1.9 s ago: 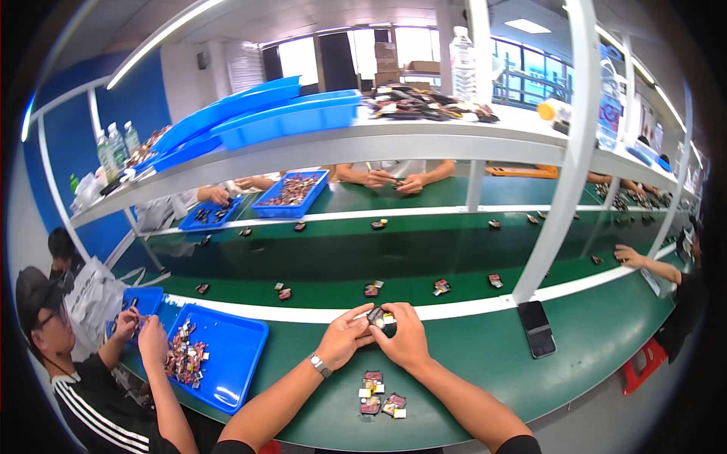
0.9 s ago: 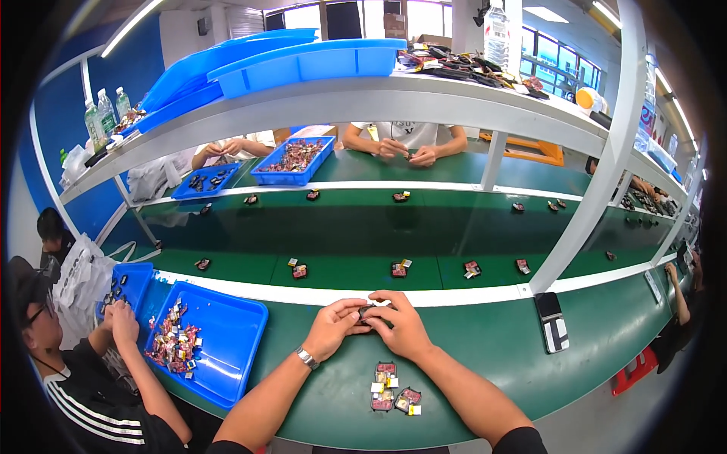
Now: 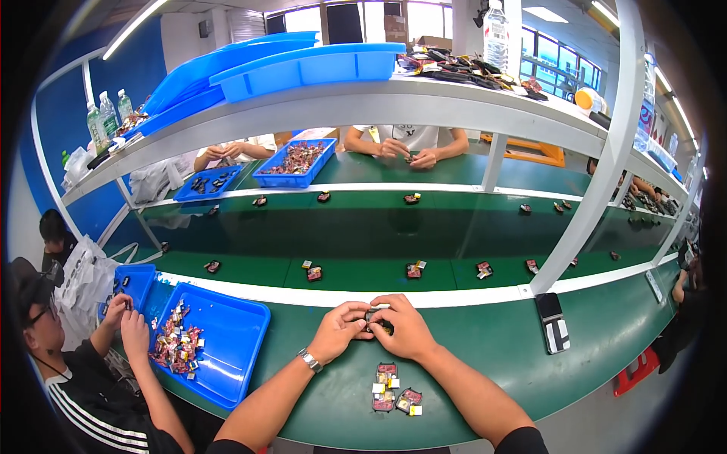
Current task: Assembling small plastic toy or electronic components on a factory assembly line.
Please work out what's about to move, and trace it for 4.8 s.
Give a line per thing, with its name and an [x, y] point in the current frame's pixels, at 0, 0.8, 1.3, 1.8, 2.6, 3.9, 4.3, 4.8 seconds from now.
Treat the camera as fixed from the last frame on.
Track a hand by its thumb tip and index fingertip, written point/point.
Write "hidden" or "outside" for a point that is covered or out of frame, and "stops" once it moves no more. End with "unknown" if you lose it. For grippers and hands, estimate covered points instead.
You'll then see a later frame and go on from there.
small black and red component: [373, 321] [371, 317] [372, 316] [370, 317] [368, 317] [444, 280] [503, 58] hidden
small black and red component: [415, 270] [415, 270] [415, 270] [415, 270] [415, 270] [415, 270] [415, 270] [477, 267]
right hand: [374, 326]/[374, 322] [369, 326]/[367, 319] [369, 325]/[367, 317] [367, 330]/[361, 318] [366, 326]/[362, 317] [439, 283]/[446, 272] [510, 37]/[523, 22] [463, 275]/[487, 266]

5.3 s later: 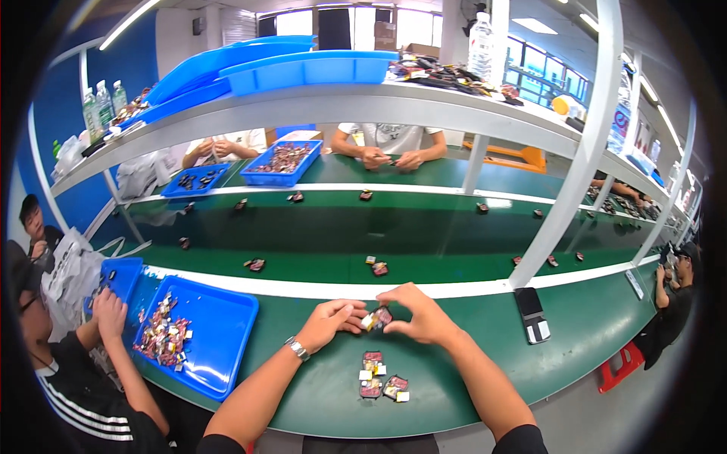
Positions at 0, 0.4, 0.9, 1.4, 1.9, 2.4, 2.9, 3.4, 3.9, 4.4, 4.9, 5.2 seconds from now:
small black and red component: [379, 318] [355, 319] [361, 318] [361, 317] [363, 322] [364, 320] [364, 318] [369, 315] [368, 311] [371, 312] [382, 312] [374, 302]
left hand: [350, 306]/[362, 305] [351, 311]/[361, 300] [355, 316]/[361, 305] [355, 319]/[362, 303] [353, 321]/[363, 308] [351, 316]/[358, 306] [351, 317]/[356, 308] [348, 315]/[353, 305] [350, 314]/[355, 305] [351, 315]/[357, 306] [351, 315]/[356, 306] [344, 309]/[348, 296]
right hand: [387, 330]/[379, 297] [366, 326]/[361, 308] [367, 321]/[367, 315] [367, 321]/[366, 315] [365, 327]/[364, 322] [360, 324]/[359, 317] [358, 325]/[356, 317] [359, 326]/[353, 315] [363, 319]/[363, 313] [360, 320]/[363, 314] [362, 319]/[366, 311] [351, 321]/[354, 301]

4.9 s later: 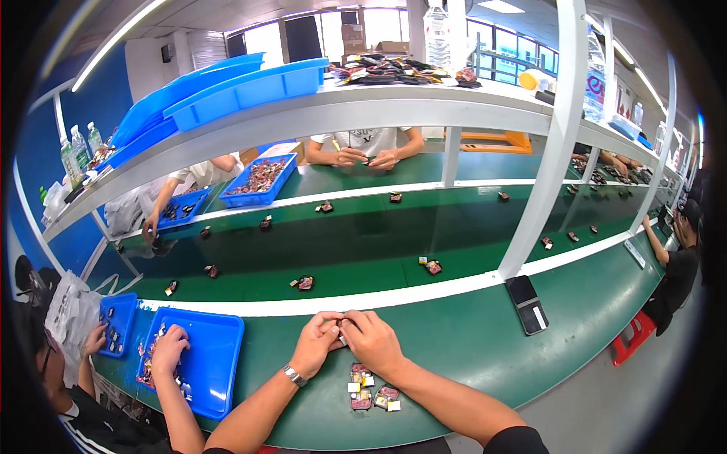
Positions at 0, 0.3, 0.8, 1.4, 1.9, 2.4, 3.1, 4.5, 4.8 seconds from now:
small black and red component: [341, 333] [330, 324] [355, 273] stops
small black and red component: [433, 267] [433, 267] [433, 267] [400, 277] [310, 341] [323, 335] [327, 334] [332, 331] [327, 328]
left hand: [338, 327]/[341, 318] [330, 323]/[333, 309] [329, 322]/[334, 305] [332, 321]/[341, 313] [335, 324]/[349, 316] [338, 330]/[347, 322] [339, 337]/[345, 322] [332, 331]/[336, 322] [329, 329]/[333, 318]
right hand: [348, 331]/[350, 323] [338, 334]/[337, 314] [388, 277]/[395, 259] [417, 286]/[423, 262] [356, 343]/[341, 323] [354, 342]/[348, 331] [350, 341]/[348, 337] [341, 340]/[335, 331] [337, 339]/[329, 328]

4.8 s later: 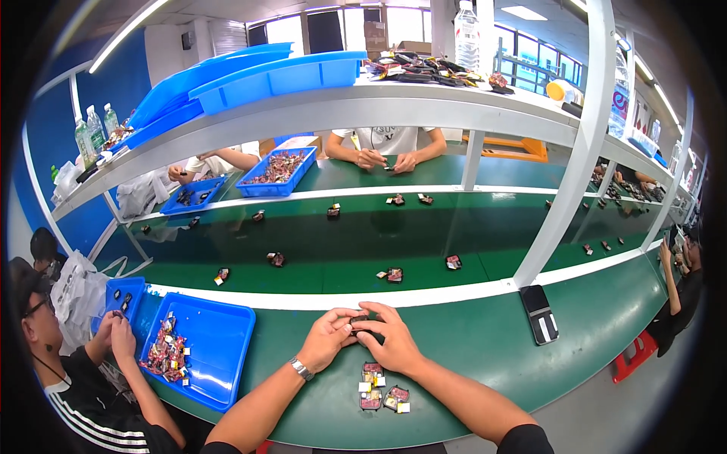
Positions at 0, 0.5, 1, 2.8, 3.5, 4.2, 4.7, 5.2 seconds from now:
small black and red component: [360, 326] [353, 327] [352, 329] [371, 276] [366, 284] stops
small black and red component: [393, 275] [393, 275] [393, 275] [393, 275] [436, 275] [320, 352] [326, 344] [328, 338]
left hand: [352, 325]/[356, 315] [350, 325]/[355, 314] [352, 327]/[357, 317] [343, 322]/[344, 300] [348, 325]/[356, 313] [345, 325]/[362, 328] stops
right hand: [361, 336]/[353, 324] [362, 332]/[360, 324] [363, 331]/[362, 325] [367, 281]/[373, 268] [438, 276]/[456, 262] [367, 350]/[355, 323] [366, 342]/[359, 332] [362, 340]/[362, 334]

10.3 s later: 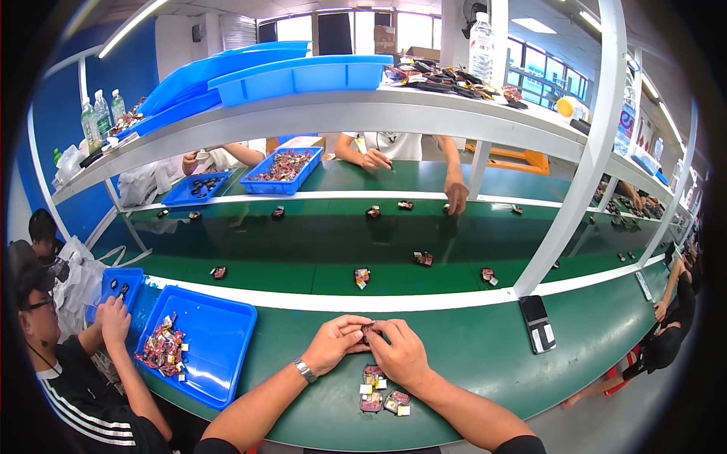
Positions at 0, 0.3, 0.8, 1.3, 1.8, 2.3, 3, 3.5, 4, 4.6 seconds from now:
small black and red component: [370, 333] [369, 333] [370, 333] [368, 334] [373, 325] [441, 280] stops
small black and red component: [423, 259] [423, 259] [423, 259] [423, 259] [423, 259] [447, 256] [467, 263] [367, 347] [356, 330] [357, 334]
right hand: [375, 342]/[373, 334] [376, 342]/[373, 332] [376, 341]/[371, 333] [375, 339]/[374, 331] [370, 336]/[371, 319] [438, 263]/[449, 256] [463, 266]/[476, 252] [376, 350]/[372, 318] [368, 336]/[373, 329] [376, 339]/[373, 329]

